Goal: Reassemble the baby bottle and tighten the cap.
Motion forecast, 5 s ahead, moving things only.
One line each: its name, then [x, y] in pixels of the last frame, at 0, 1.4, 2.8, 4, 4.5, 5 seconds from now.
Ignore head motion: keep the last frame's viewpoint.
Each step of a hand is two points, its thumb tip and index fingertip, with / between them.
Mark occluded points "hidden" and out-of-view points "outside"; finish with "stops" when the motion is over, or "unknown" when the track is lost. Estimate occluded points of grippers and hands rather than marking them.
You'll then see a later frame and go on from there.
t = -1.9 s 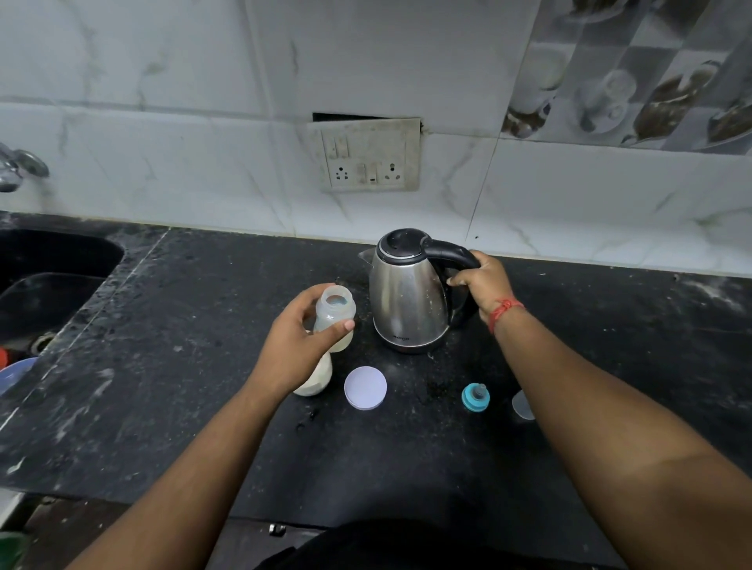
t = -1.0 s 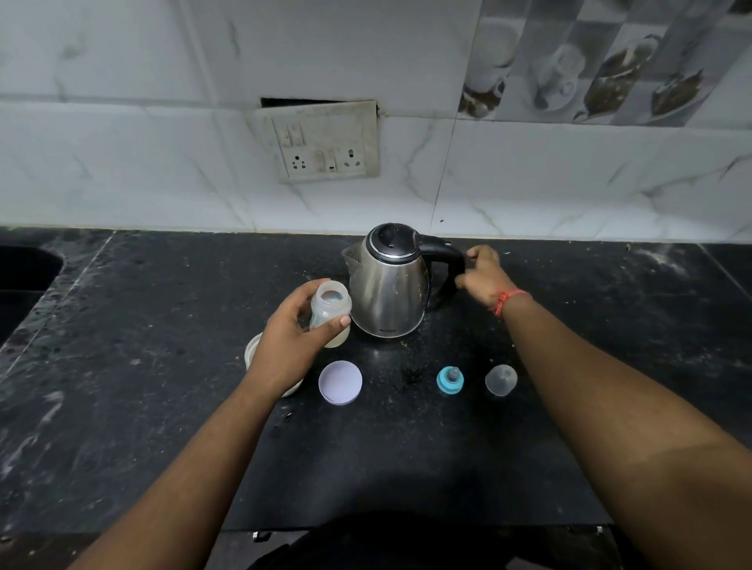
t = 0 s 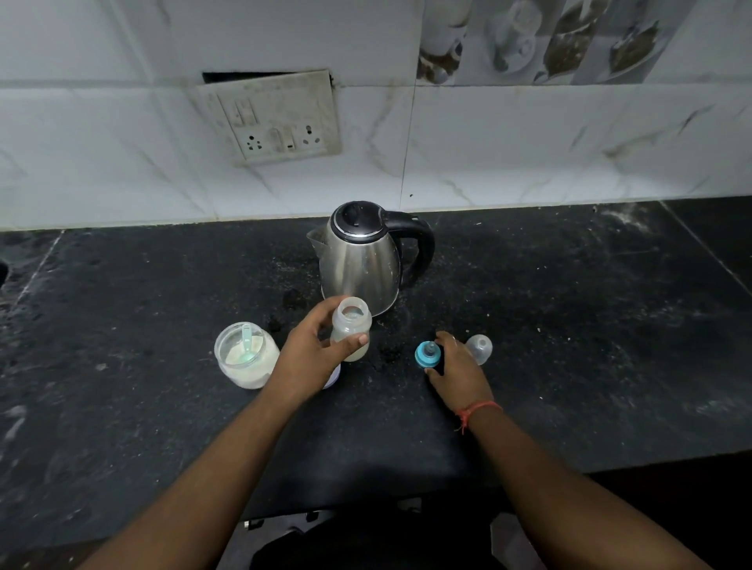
clear baby bottle: [351, 329] [354, 322] [355, 317] [351, 320] [359, 324] [370, 331]
blue screw ring with teat: [428, 354] [351, 287] [349, 283] [343, 290] [352, 295] [363, 305]
left hand: [364, 338]/[356, 303] [368, 327]/[357, 282] [365, 318]/[356, 273] [367, 325]/[356, 278] [373, 328]/[360, 280] [382, 335]/[368, 282]
right hand: [428, 371]/[438, 333] [358, 311]/[349, 270] [343, 306]/[368, 278] [357, 311]/[356, 251] [364, 311]/[360, 257] [371, 308]/[375, 265]

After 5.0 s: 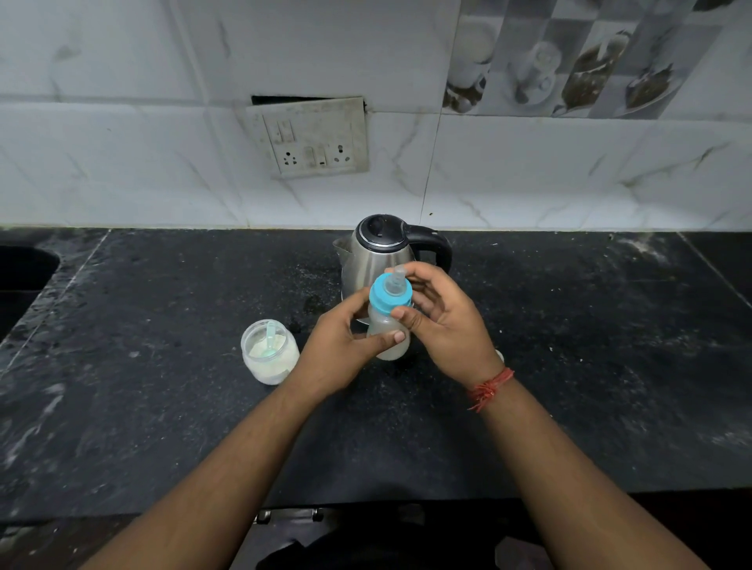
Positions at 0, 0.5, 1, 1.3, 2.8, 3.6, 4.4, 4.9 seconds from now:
clear baby bottle: [389, 330] [393, 347] [398, 351] [388, 350] [415, 331] [419, 323] [414, 306] [400, 306]
blue screw ring with teat: [391, 291] [398, 316] [403, 318] [395, 317] [421, 286] [430, 272] [428, 257] [417, 267]
left hand: [399, 334]/[389, 285] [400, 355]/[397, 303] [409, 358]/[404, 306] [403, 356]/[397, 306] [427, 331]/[423, 284] [432, 322]/[433, 278] [425, 301]/[427, 259] [403, 303]/[411, 272]
right hand: [392, 307]/[397, 268] [364, 346]/[401, 300] [371, 340]/[397, 281] [401, 331]/[399, 281] [420, 296]/[419, 252] [397, 296]/[390, 282] [395, 272]/[397, 263] [389, 272]/[398, 268]

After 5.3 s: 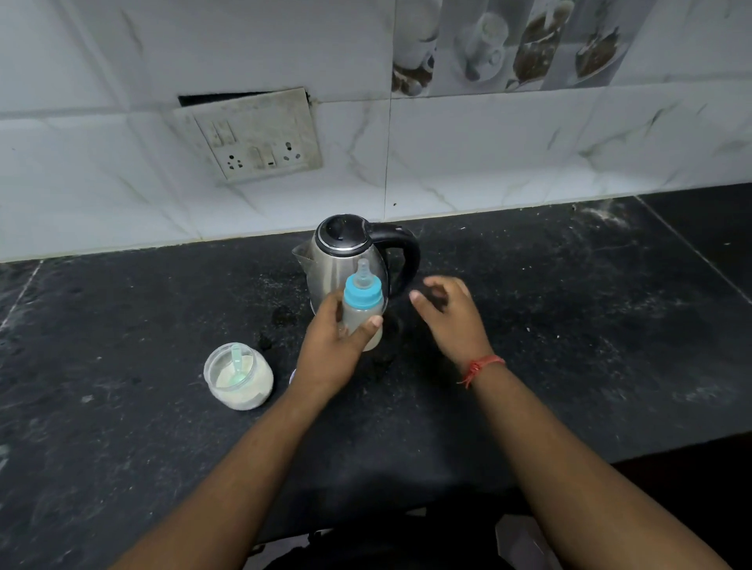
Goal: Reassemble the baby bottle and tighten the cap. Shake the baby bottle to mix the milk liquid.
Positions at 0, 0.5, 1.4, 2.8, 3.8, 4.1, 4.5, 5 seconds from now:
clear baby bottle: [362, 324] [362, 345] [349, 329] [361, 329] [419, 369] [429, 369] [422, 390] [433, 391]
blue screw ring with teat: [363, 290] [369, 315] [353, 301] [360, 287] [434, 328] [443, 327] [440, 345] [449, 350]
clear dome bottle cap: [466, 356] [463, 350] [356, 283] [359, 267] [438, 312] [449, 311] [449, 329] [456, 334]
left hand: [378, 319]/[362, 292] [381, 344]/[363, 316] [373, 323]/[353, 296] [365, 310]/[369, 295] [374, 455]/[363, 411] [385, 458]/[375, 414] [384, 452]/[375, 410] [383, 451]/[374, 409]
right hand: [414, 294]/[423, 282] [459, 359]/[469, 335] [350, 304]/[353, 259] [348, 322]/[362, 239] [410, 364]/[442, 289] [421, 360]/[456, 286] [422, 373]/[456, 310] [428, 375]/[463, 313]

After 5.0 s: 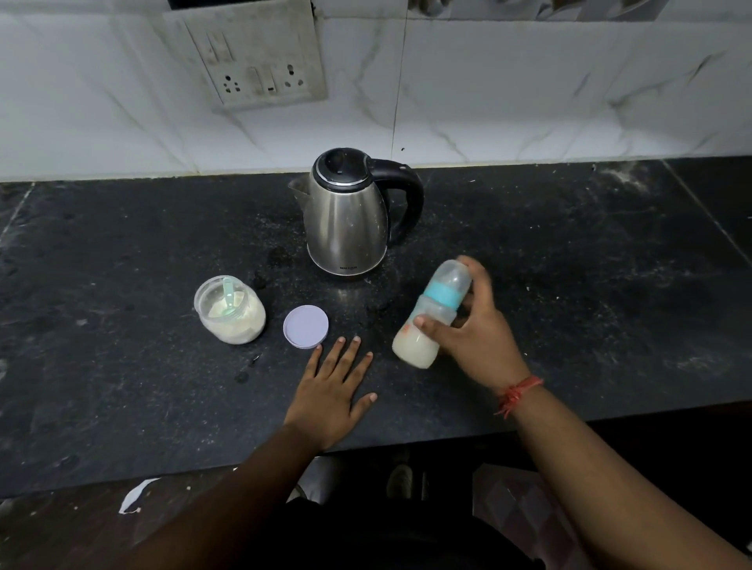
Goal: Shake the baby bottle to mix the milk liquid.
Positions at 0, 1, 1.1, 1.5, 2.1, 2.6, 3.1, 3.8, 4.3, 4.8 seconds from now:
clear baby bottle: [423, 334] [448, 277] [432, 315] [435, 306] [421, 329] [415, 360] [421, 309] [431, 308] [424, 305] [434, 289]
blue screw ring with teat: [443, 294] [486, 243] [446, 269] [462, 264] [438, 284] [425, 310] [450, 266] [457, 263] [456, 262] [474, 254]
clear dome bottle cap: [451, 277] [500, 231] [452, 250] [474, 249] [445, 267] [429, 291] [462, 249] [468, 245] [470, 246] [490, 240]
right hand: [419, 317]/[462, 257] [446, 274]/[488, 222] [434, 288]/[466, 226] [438, 287]/[479, 235] [416, 313]/[452, 245] [412, 340]/[435, 269] [426, 290]/[460, 236] [433, 289]/[471, 229] [429, 288]/[470, 232] [443, 277]/[489, 226]

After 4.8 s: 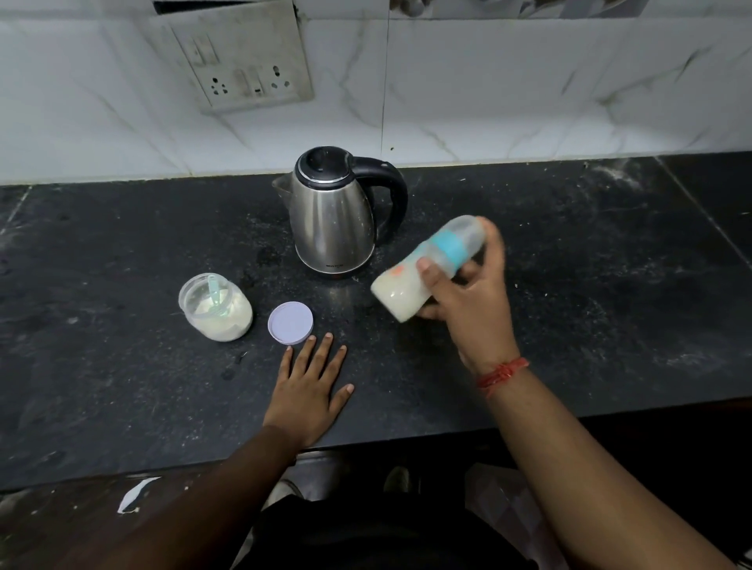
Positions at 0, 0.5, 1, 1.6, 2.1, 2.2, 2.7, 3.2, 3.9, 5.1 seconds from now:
clear baby bottle: [409, 283] [411, 275] [404, 270] [409, 287] [410, 273] [393, 304] [396, 297] [404, 284] [409, 269] [402, 291]
blue screw ring with teat: [448, 248] [451, 241] [447, 239] [444, 251] [446, 239] [411, 258] [413, 251] [427, 239] [436, 220] [434, 251]
clear dome bottle cap: [463, 234] [466, 226] [463, 227] [458, 237] [461, 226] [419, 240] [421, 233] [437, 219] [447, 201] [448, 236]
right hand: [416, 271]/[463, 220] [418, 261]/[469, 213] [412, 256]/[457, 216] [419, 267]/[467, 222] [413, 256]/[467, 207] [396, 275]/[434, 216] [400, 271]/[437, 213] [412, 256]/[449, 203] [419, 236]/[454, 190] [410, 270]/[440, 228]

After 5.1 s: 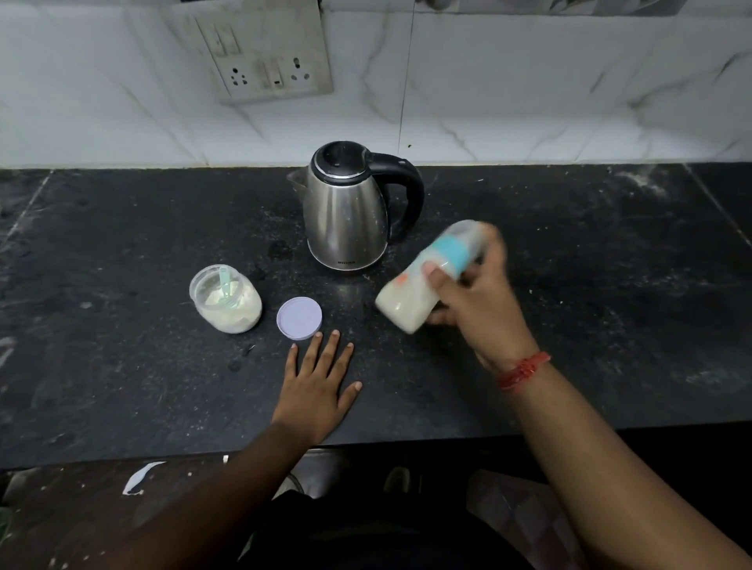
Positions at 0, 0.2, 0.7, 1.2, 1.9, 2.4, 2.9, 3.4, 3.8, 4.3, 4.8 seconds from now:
clear baby bottle: [415, 293] [431, 275] [418, 301] [422, 273] [429, 268] [421, 275] [436, 271] [445, 264] [418, 279] [425, 278] [442, 273]
blue screw ring with teat: [450, 253] [470, 246] [447, 261] [452, 231] [468, 237] [463, 246] [479, 249] [488, 244] [448, 237] [452, 237] [472, 235]
clear dome bottle cap: [465, 237] [485, 235] [460, 247] [465, 216] [483, 226] [479, 236] [495, 241] [505, 237] [460, 220] [465, 221] [485, 218]
right hand: [424, 271]/[457, 229] [438, 258]/[472, 225] [423, 281]/[452, 239] [425, 256]/[458, 209] [436, 250]/[473, 217] [431, 258]/[472, 227] [442, 259]/[483, 230] [454, 252]/[494, 226] [431, 250]/[471, 210] [435, 249]/[470, 209] [450, 249]/[485, 210]

